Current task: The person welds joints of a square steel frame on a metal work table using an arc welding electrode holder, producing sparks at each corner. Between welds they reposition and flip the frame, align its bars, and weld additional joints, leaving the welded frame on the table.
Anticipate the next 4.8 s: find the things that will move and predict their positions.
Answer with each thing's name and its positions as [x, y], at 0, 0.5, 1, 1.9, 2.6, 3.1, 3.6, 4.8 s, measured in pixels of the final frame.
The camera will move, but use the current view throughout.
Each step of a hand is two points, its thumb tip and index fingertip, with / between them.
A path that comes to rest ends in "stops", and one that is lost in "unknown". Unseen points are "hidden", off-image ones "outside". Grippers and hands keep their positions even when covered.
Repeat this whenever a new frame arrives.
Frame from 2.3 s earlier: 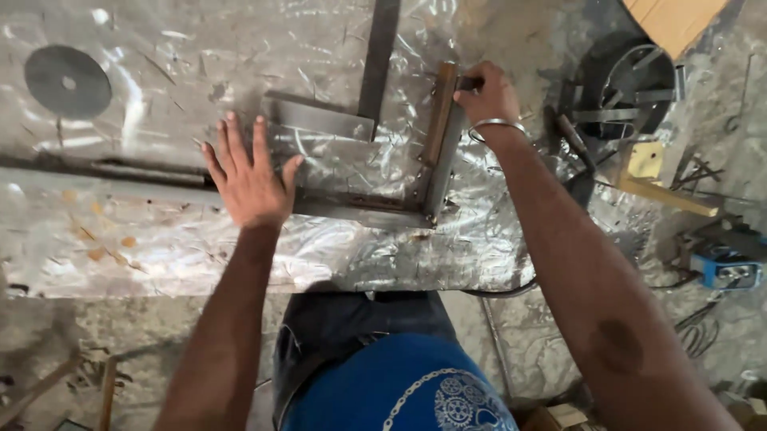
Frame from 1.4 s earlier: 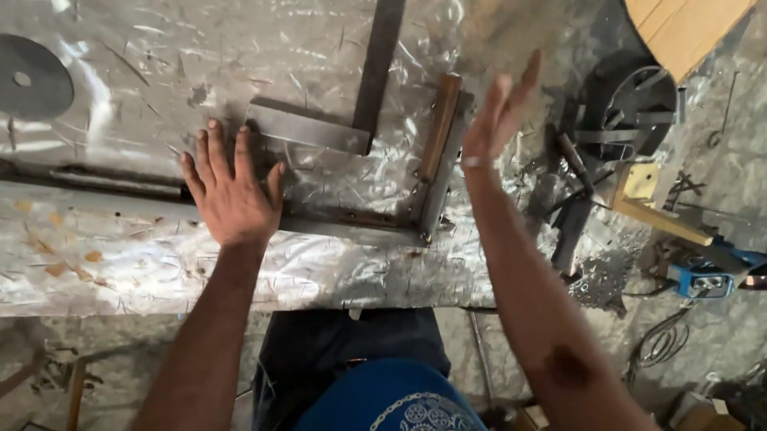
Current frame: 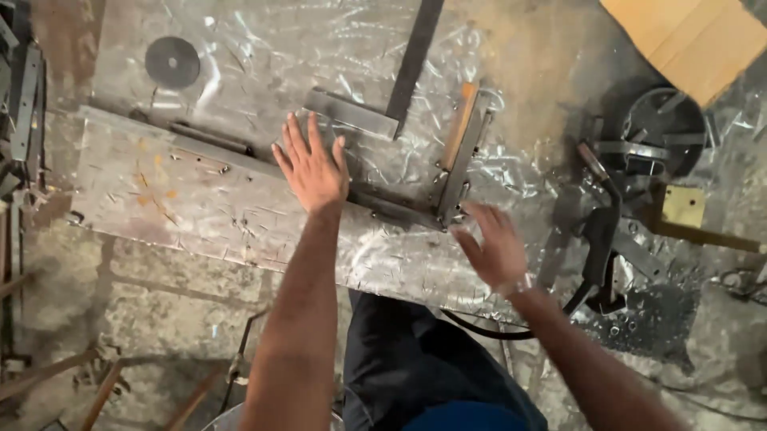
steel try square: [400, 102] [408, 101] [543, 243] [491, 243] [555, 196] [538, 206] [446, 225] [598, 191]
left hand: [346, 137]/[313, 110] [328, 134]/[304, 105] [370, 146]/[354, 121] [381, 150]/[362, 121] [379, 153]/[357, 121] [375, 150]/[352, 119] [352, 141]/[329, 112] [365, 233]/[364, 196]
right hand: [455, 232]/[466, 204] [425, 104]/[398, 88] [535, 259]/[545, 269] [491, 269]/[501, 265] [547, 221]/[561, 223] [536, 240]/[545, 243] [460, 255]/[469, 252] [564, 206]/[588, 186]

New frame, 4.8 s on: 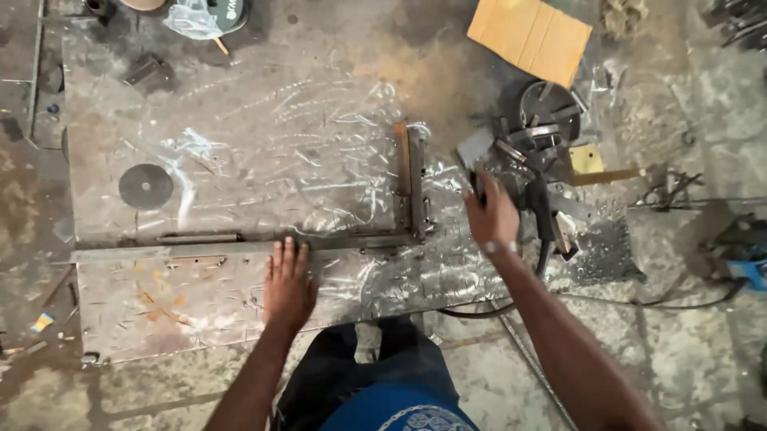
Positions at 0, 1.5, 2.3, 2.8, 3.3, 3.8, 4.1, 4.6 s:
steel try square: [476, 171] [374, 194] stops
black welding torch: [538, 195] [472, 290] [420, 312] stops
left hand: [313, 278]/[302, 245] [424, 320]/[407, 305] [431, 323]/[414, 307] [428, 322]/[415, 310] [426, 322]/[417, 315] [424, 323]/[414, 311] [420, 324]/[411, 311] [430, 321]/[413, 310]
right hand: [465, 194]/[477, 171] [497, 307]/[495, 322] [439, 324]/[444, 335] stops

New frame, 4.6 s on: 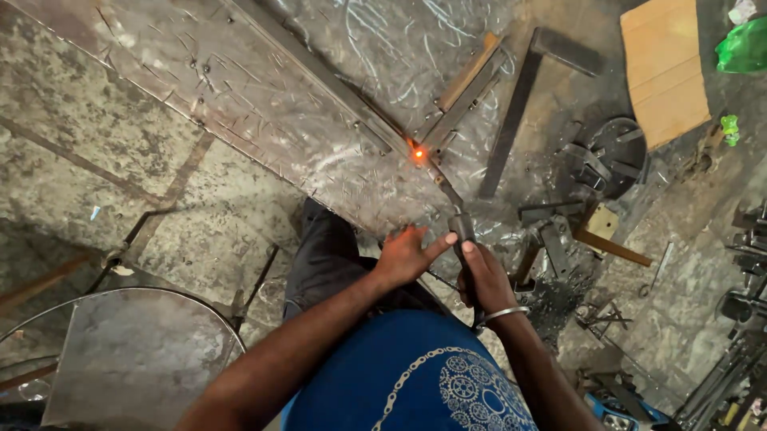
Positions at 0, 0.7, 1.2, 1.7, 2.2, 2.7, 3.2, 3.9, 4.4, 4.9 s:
left hand: [452, 243]/[423, 230] [456, 241]/[426, 235] [456, 238]/[445, 236] [457, 242]/[430, 239] [458, 237]/[437, 236] [456, 237]/[434, 240] [457, 239]/[433, 240] [458, 249]/[428, 230] stops

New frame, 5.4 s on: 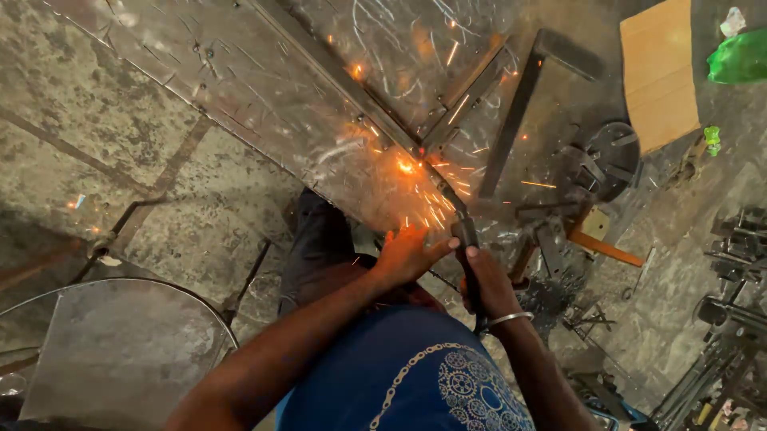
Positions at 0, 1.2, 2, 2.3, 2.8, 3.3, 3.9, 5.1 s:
left hand: [455, 248]/[425, 233] [458, 245]/[427, 242] [457, 244]/[426, 235] [458, 241]/[427, 226] [459, 245]/[430, 240] [458, 241]/[425, 243] [456, 242]/[423, 249] [456, 238]/[431, 244]

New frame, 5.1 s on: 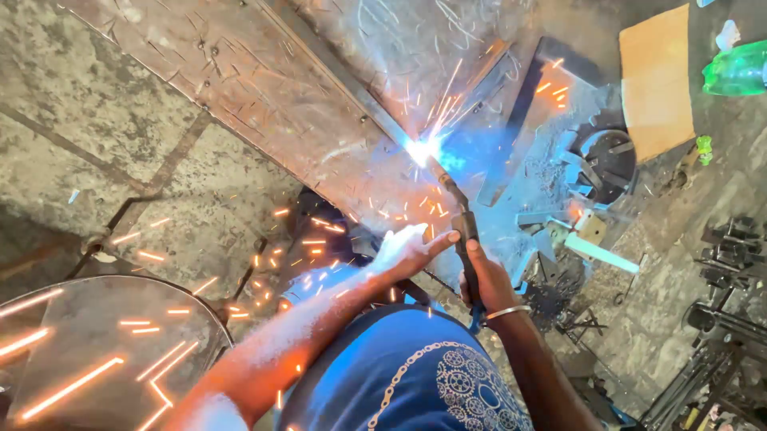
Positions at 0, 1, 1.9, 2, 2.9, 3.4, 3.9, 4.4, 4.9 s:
black welding torch: [465, 223] [465, 223] [463, 224] [463, 225] [460, 224] [457, 224] [461, 223] [444, 247] [436, 241]
left hand: [455, 238]/[429, 245] [455, 240]/[422, 240] [455, 241]/[423, 241] [455, 242]/[433, 243] [452, 242]/[421, 251] [451, 241]/[420, 241] [445, 238]/[416, 235] [405, 234]/[376, 206] [423, 224]/[394, 187]
right hand: [476, 244]/[458, 255] [476, 244]/[462, 256] [475, 245]/[457, 257] [474, 245]/[458, 255] [473, 244]/[456, 254] [470, 246]/[461, 264] [468, 244]/[451, 250] [433, 267]/[428, 266] [428, 254]/[411, 265]

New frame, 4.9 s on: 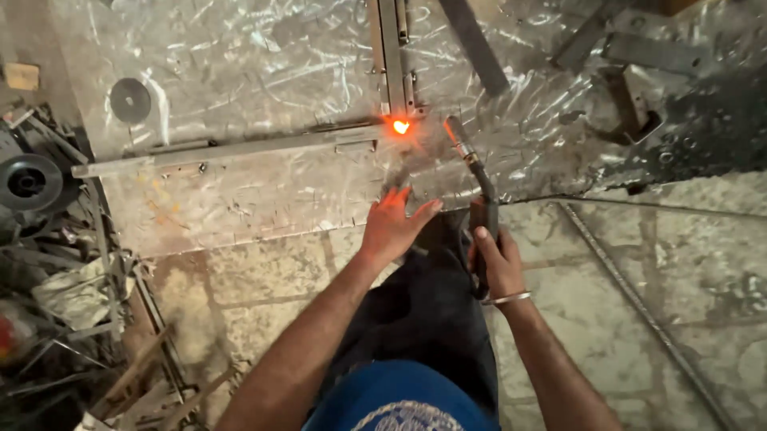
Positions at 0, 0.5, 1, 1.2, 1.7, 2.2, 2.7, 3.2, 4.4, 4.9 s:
black welding torch: [484, 210] [457, 206] [449, 196] [446, 194] [442, 192] [445, 192] [443, 192] [446, 193] [444, 189] [439, 190]
left hand: [438, 213]/[405, 192] [465, 213]/[412, 187] [463, 210]/[415, 206] [460, 207]/[409, 205] [456, 207]/[409, 206] [461, 207]/[418, 198] [461, 207]/[413, 202] [461, 207]/[426, 206] [460, 205]/[415, 200] [453, 205]/[404, 201]
right hand: [478, 231]/[475, 249] [459, 228]/[444, 232] [456, 217]/[437, 220] [453, 216]/[436, 224] [452, 215]/[433, 225] [453, 214]/[432, 223] [451, 214]/[434, 228] [452, 214]/[430, 223] [451, 211]/[434, 228] [448, 211]/[428, 222]

